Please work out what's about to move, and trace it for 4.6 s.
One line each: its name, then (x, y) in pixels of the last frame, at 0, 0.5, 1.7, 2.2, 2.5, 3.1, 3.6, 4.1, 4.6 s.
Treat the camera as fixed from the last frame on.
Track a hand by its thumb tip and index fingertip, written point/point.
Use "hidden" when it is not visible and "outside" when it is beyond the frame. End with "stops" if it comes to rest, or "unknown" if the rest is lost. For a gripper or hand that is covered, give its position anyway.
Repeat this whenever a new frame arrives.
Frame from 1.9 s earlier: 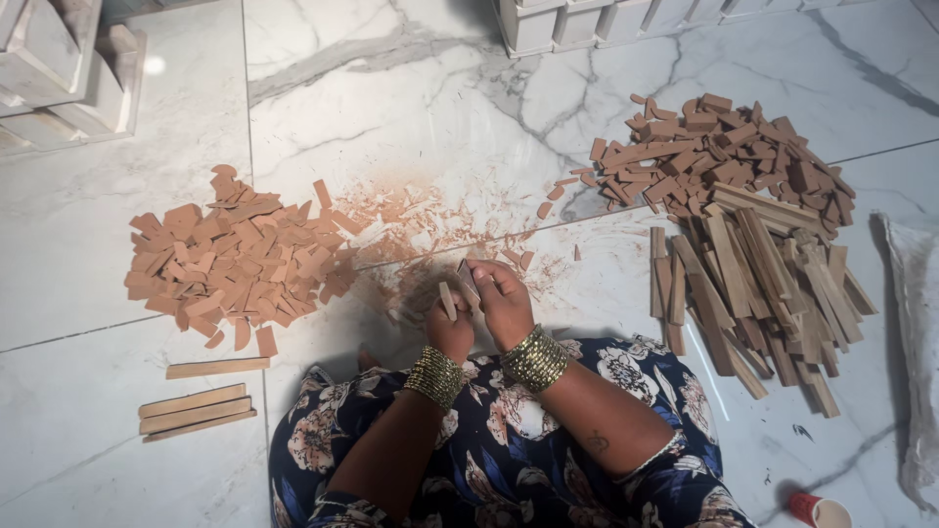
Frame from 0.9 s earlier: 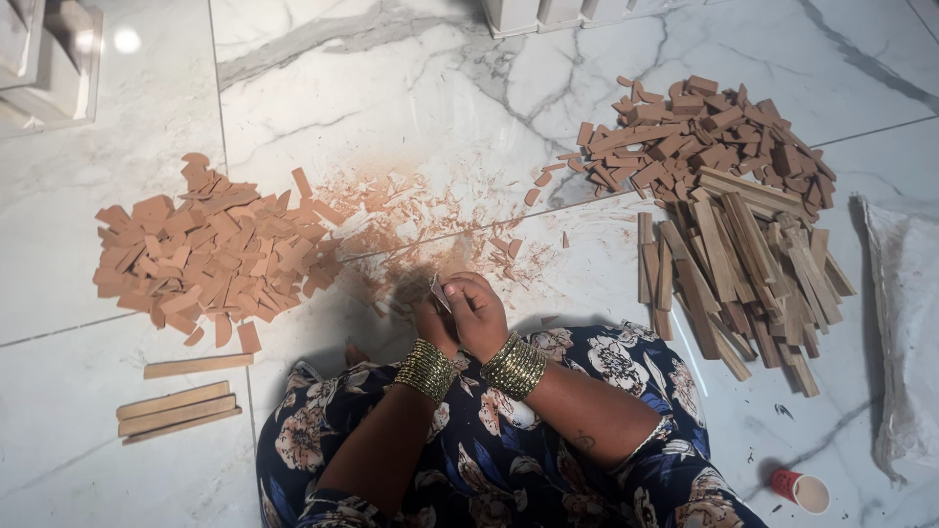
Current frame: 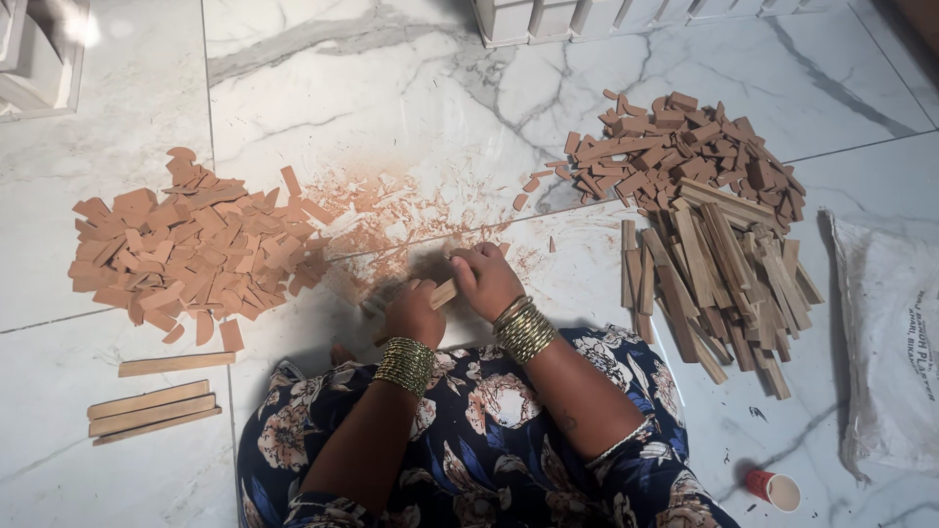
light wooden stick: (434, 299) (424, 301) (407, 319) (433, 357) (460, 366) (382, 265) (438, 300) (394, 271) (404, 270)
small piece of sandpaper: (452, 258) (441, 276) (392, 283) (400, 268) (431, 267) hidden hidden hidden hidden
left hand: (433, 305)/(435, 294) (420, 303)/(423, 294) (376, 264)/(388, 241) (384, 265)/(398, 247) (403, 276)/(426, 257) (369, 258)/(380, 241) (429, 283)/(443, 279) (394, 264)/(415, 267) (408, 266)/(424, 277)
right hand: (454, 265)/(453, 254) (453, 276)/(447, 263) (413, 346)/(408, 278) (416, 317)/(413, 270) (415, 301)/(419, 257) (435, 324)/(415, 285) (427, 296)/(414, 257) (421, 332)/(396, 300) (424, 322)/(399, 306)

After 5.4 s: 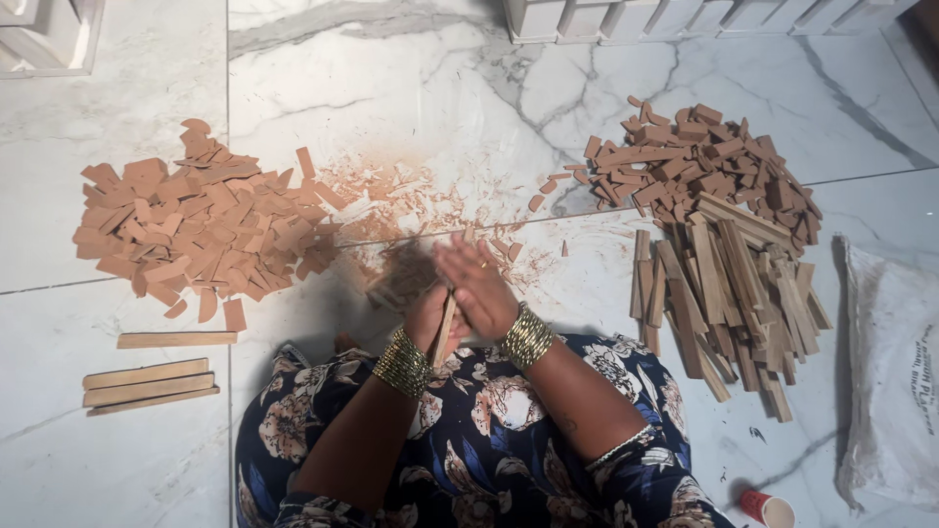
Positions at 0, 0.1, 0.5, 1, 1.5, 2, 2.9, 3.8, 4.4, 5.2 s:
light wooden stick: (446, 321) (457, 317) (443, 265) (425, 270) (438, 268) (444, 295) (466, 324) (451, 236) (409, 242) (430, 242)
small piece of sandpaper: hidden (471, 260) hidden hidden hidden hidden hidden hidden (447, 296) (454, 280)
left hand: (446, 272)/(464, 282) (458, 279)/(469, 293) (432, 262)/(451, 277) (430, 260)/(452, 258) (428, 267)/(451, 258) (446, 271)/(463, 266) (471, 286)/(486, 287) (413, 272)/(441, 246) (408, 264)/(412, 234) (400, 281)/(441, 256)
right hand: (454, 297)/(434, 259) (469, 277)/(455, 239) (432, 343)/(404, 303) (434, 345)/(403, 311) (428, 355)/(396, 323) (439, 319)/(418, 280) (464, 284)/(450, 241) (436, 310)/(423, 268) (451, 320)/(429, 284) (439, 298)/(435, 257)

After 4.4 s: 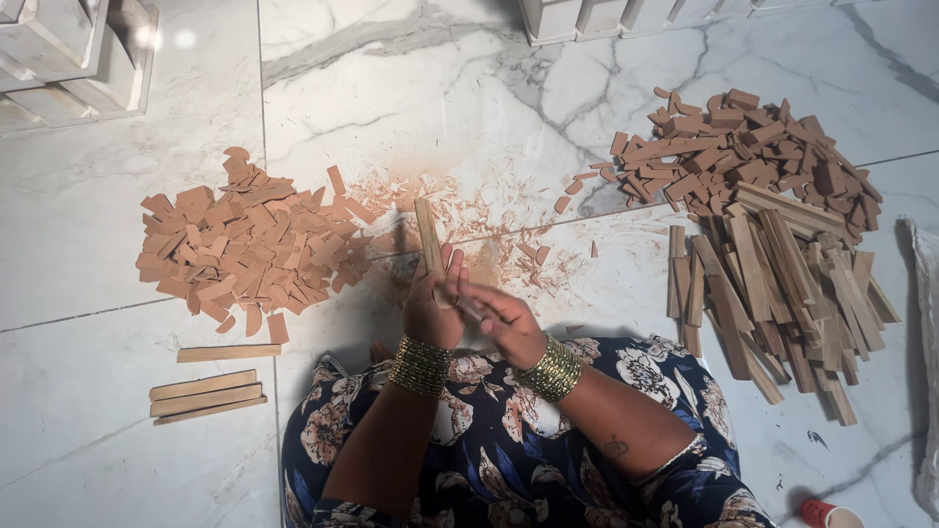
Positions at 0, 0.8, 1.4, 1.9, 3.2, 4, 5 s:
light wooden stick: (433, 252) (453, 252) (437, 245) (426, 287) (437, 279) (467, 285) (489, 281)
small piece of sandpaper: (469, 305) (477, 289) (482, 278) (452, 301) (464, 308) (502, 260) hidden
left hand: (433, 275)/(436, 244) (427, 291)/(465, 264) (447, 282)/(457, 275) (474, 283)/(472, 287) (485, 287)/(501, 283) (475, 281)/(479, 305) (473, 295)/(496, 301)
right hand: (475, 329)/(452, 294) (464, 307)/(458, 267) (487, 293)/(477, 255) (461, 309)/(455, 271) (465, 322)/(465, 278) (496, 265)/(495, 248) (476, 302)/(474, 246)

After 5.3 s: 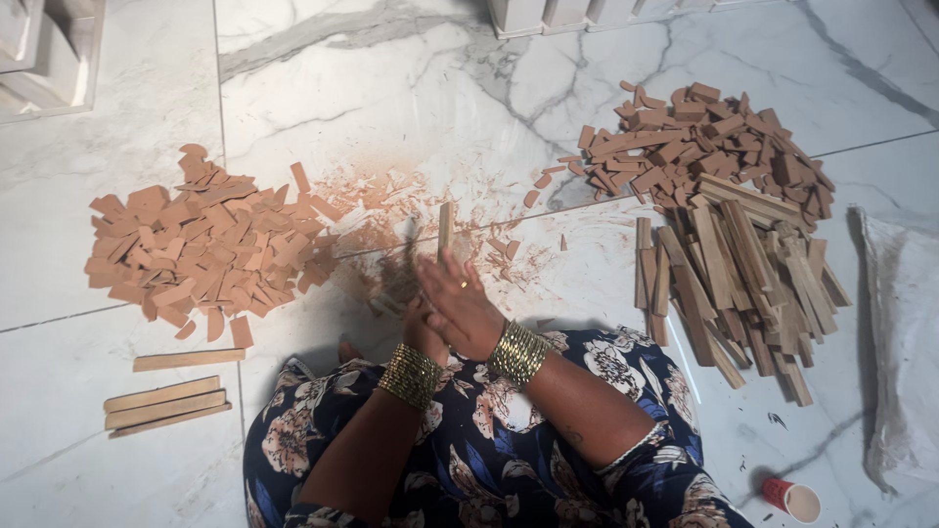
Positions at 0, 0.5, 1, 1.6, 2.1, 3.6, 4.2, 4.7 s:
light wooden stick: (445, 249) (415, 253) (488, 305) (420, 261) (463, 228) (413, 288) (429, 267) (426, 297)
small piece of sandpaper: hidden hidden (494, 234) (475, 259) (457, 282) (445, 274) hidden hidden
left hand: (442, 292)/(455, 282) (417, 281)/(425, 264) (471, 307)/(497, 310) (398, 280)/(428, 259) (431, 284)/(465, 264) (400, 279)/(417, 274) (419, 288)/(429, 264) (442, 294)/(462, 280)
right hand: (433, 314)/(424, 264) (429, 316)/(430, 264) (496, 231)/(505, 200) (420, 320)/(425, 270) (449, 287)/(448, 251) (446, 289)/(446, 264) (431, 304)/(432, 258) (429, 330)/(422, 271)

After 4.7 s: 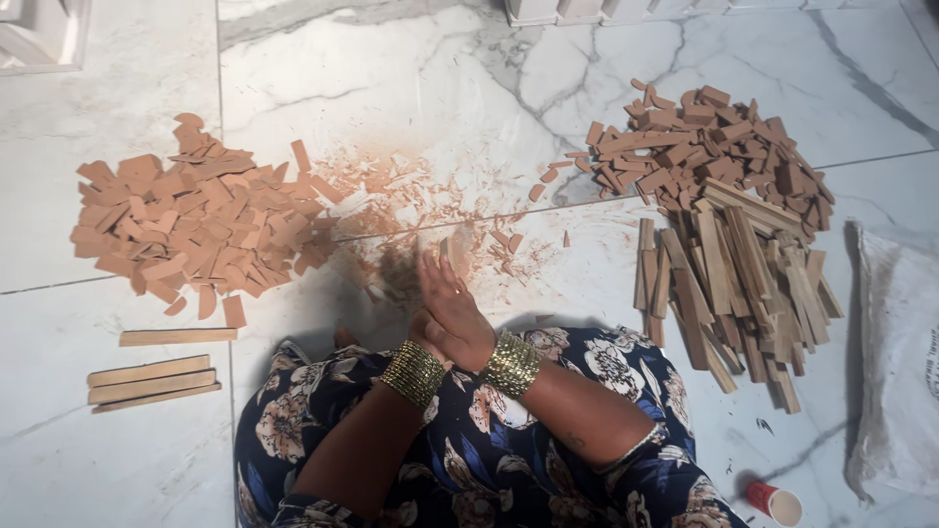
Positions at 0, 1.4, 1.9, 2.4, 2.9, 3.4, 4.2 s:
light wooden stick: (428, 286) (435, 259) (489, 286) (427, 295) (411, 292) (406, 284) (434, 256)
small piece of sandpaper: hidden hidden (487, 239) (464, 264) hidden hidden hidden
left hand: (446, 284)/(466, 271) (421, 269)/(442, 251) (496, 299)/(486, 278) (460, 297)/(463, 277) (460, 305)/(466, 289) (461, 292)/(467, 290) (411, 264)/(440, 247)
right hand: (435, 320)/(429, 260) (429, 329)/(423, 268) (497, 237)/(486, 221) (469, 259)/(457, 249) (478, 268)/(466, 255) (480, 257)/(477, 241) (422, 318)/(419, 261)

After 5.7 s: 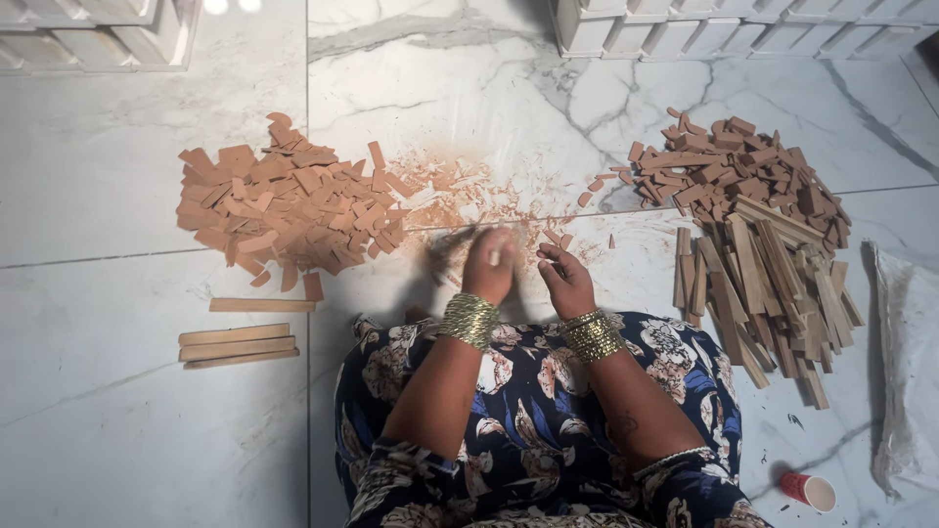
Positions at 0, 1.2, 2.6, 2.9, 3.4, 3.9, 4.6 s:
light wooden stick: (494, 255) (249, 299) hidden (282, 301) stops
small piece of sandpaper: (549, 265) (365, 307) hidden (654, 280) (549, 261) (558, 207) hidden
light wooden stick: (698, 286) (698, 286) (700, 269) (608, 249) (488, 253) (541, 279) (484, 240)
left hand: (511, 241)/(508, 228) (310, 310)/(281, 291) (683, 268)/(679, 264) (616, 246)/(624, 250) (491, 247)/(504, 245) (541, 259)/(551, 264) (481, 234)/(497, 229)
right hand: (535, 264)/(536, 245) (358, 253)/(344, 254) (708, 284)/(722, 273) (655, 282)/(644, 265) (545, 283)/(552, 252) (560, 228)/(552, 190) (506, 314)/(498, 284)

